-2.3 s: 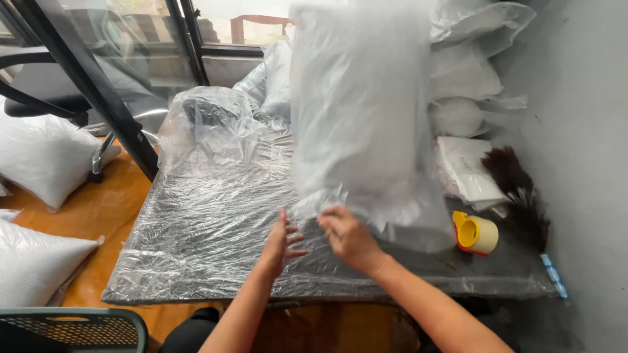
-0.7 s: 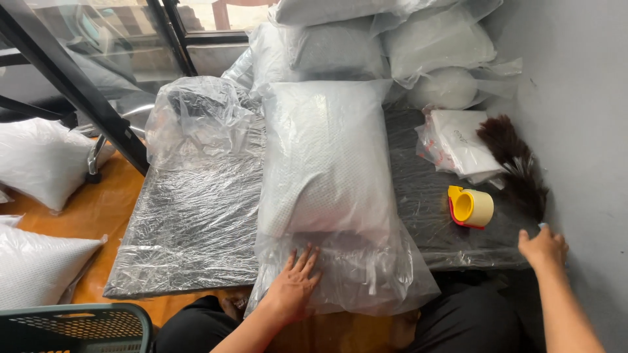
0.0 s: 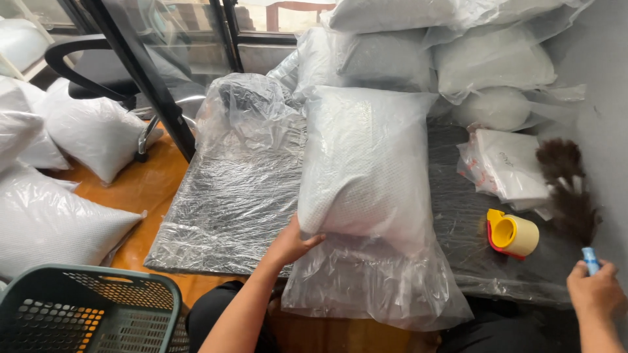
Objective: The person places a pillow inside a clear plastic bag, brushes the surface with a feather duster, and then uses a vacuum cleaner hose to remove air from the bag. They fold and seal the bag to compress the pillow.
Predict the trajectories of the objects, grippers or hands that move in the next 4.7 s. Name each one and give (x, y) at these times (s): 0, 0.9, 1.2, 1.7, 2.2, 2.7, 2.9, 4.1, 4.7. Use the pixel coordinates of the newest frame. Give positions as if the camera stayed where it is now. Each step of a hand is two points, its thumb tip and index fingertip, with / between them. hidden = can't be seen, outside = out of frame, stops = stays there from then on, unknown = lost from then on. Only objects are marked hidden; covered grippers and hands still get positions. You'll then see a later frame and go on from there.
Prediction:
feather duster with blue handle: (572, 201) (406, 139) (402, 115) (342, 202) (364, 258) (394, 178) (344, 207) (443, 143) (337, 214)
left hand: (325, 239)/(307, 207) (316, 237)/(297, 209) (317, 240)/(293, 212) (313, 247)/(294, 232) (273, 196)/(265, 198) (270, 192)/(267, 193) (327, 225)/(294, 199) (329, 237)/(301, 206) (285, 193)/(270, 190)
right hand: (586, 262)/(604, 265) (456, 206)/(461, 197) (433, 175)/(439, 173) (425, 234)/(427, 221) (449, 285)/(453, 276) (453, 252)/(456, 243) (429, 246)/(429, 226) (456, 208)/(462, 203) (413, 247)/(407, 226)

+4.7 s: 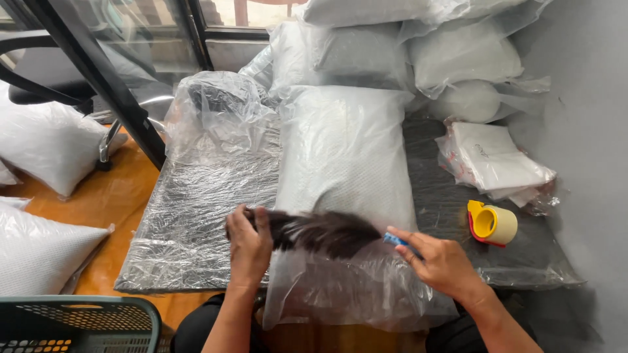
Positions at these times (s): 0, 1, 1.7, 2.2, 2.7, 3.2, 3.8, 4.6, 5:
feather duster with blue handle: (319, 232) (397, 162) (316, 140) (509, 156) (522, 182) stops
tape roll in red and yellow dispenser: (493, 224) (493, 224) (493, 224) (493, 224) (477, 215) (449, 206) (501, 229) stops
left hand: (261, 210)/(244, 205) (248, 206)/(246, 205) (306, 246)/(280, 223) (307, 246)/(280, 224) (315, 233)/(274, 225) (312, 227)/(287, 229) (307, 244)/(280, 227) (311, 285)/(293, 258) outside
right hand: (399, 251)/(391, 229) (436, 236)/(444, 224) (386, 157)/(385, 143) (543, 211)/(554, 198) (449, 217)/(470, 198) (439, 224)/(445, 214) (495, 248)/(505, 226) (390, 253)/(410, 224) (386, 247)/(400, 246)

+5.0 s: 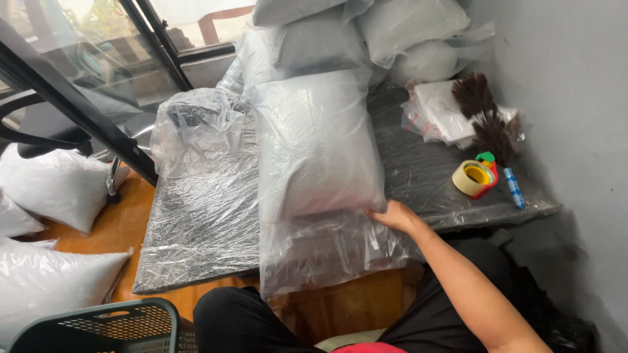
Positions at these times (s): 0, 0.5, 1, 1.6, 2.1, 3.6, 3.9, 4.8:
white pillow in clear plastic bag: (319, 167) (321, 170) (315, 172) (310, 169) (309, 165) (305, 148) (301, 142) (282, 169)
right hand: (361, 217)/(379, 215) (363, 213)/(383, 208) (359, 222)/(377, 218) (381, 227)/(381, 218) (397, 241)/(413, 221) (332, 226)/(349, 209) (310, 234)/(312, 205) (290, 251)/(289, 220)

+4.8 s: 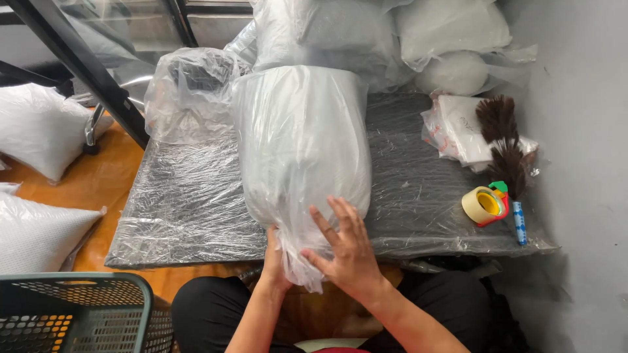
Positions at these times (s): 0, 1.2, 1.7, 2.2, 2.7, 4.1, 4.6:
feather duster with blue handle: (506, 159) (503, 157) (398, 131) (345, 96) (244, 165) (328, 193) (309, 208)
left hand: (272, 227)/(288, 220) (308, 245)/(308, 250) (307, 246)/(307, 250) (307, 249)/(308, 249) (307, 248)/(312, 253) (306, 251)/(308, 263) (305, 261)/(312, 270)
right hand: (304, 253)/(309, 220) (520, 220)/(530, 210) (439, 204)/(443, 184) (397, 164)/(397, 148) (340, 150)/(336, 134) (403, 248)/(404, 239) (386, 248)/(388, 238)

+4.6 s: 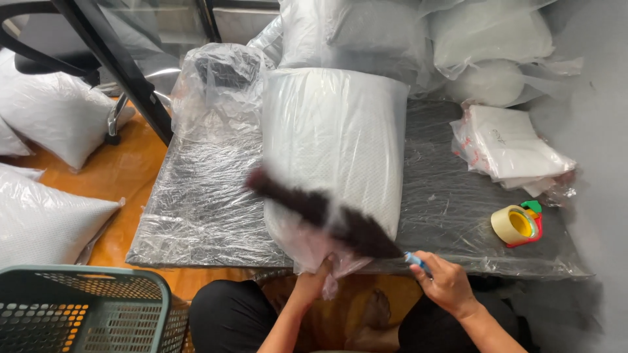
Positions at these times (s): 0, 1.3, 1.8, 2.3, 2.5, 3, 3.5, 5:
white pillow in clear plastic bag: (334, 165) (335, 173) (332, 170) (328, 171) (331, 171) (329, 169) (330, 166) (357, 128)
feather duster with blue handle: (336, 218) (332, 112) (333, 198) (405, 133) (379, 116) (385, 118) (498, 129) (539, 173)
left hand: (325, 270)/(331, 279) (332, 260)/(330, 265) (328, 261)/(330, 266) (327, 256)/(329, 264) (328, 256)/(330, 263) (329, 256)/(331, 266) (329, 255)/(329, 263) (361, 233)/(370, 198)
right hand: (414, 265)/(417, 254) (402, 141)/(406, 132) (425, 225)/(423, 212) (438, 197)/(443, 199) (419, 189)/(420, 186) (417, 186)/(421, 188) (523, 199)/(533, 202) (391, 217)/(379, 206)

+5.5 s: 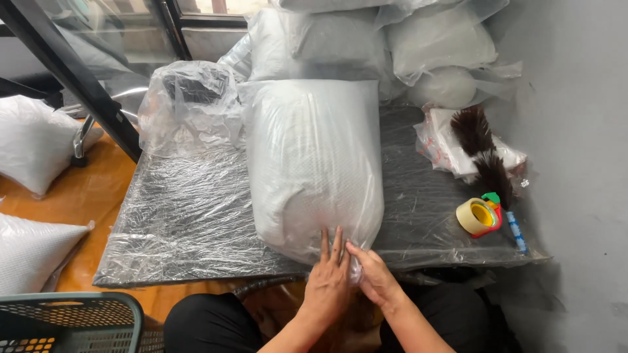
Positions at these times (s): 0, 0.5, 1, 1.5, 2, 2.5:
white pillow in clear plastic bag: (316, 169) (314, 182) (317, 169) (317, 174) (320, 178) (320, 172)
feather duster with blue handle: (489, 169) (489, 169) (489, 169) (489, 169) (495, 157) (333, 266)
left hand: (349, 273)/(348, 241) (305, 292)/(269, 270) (330, 271)/(292, 247) (306, 282)/(304, 278) (302, 289)/(301, 290) (298, 298)/(297, 294)
right hand: (354, 246)/(342, 245) (354, 276)/(361, 253) (331, 313)/(338, 269) (518, 217)/(535, 204) (530, 217)/(540, 217) (409, 268)/(418, 267)

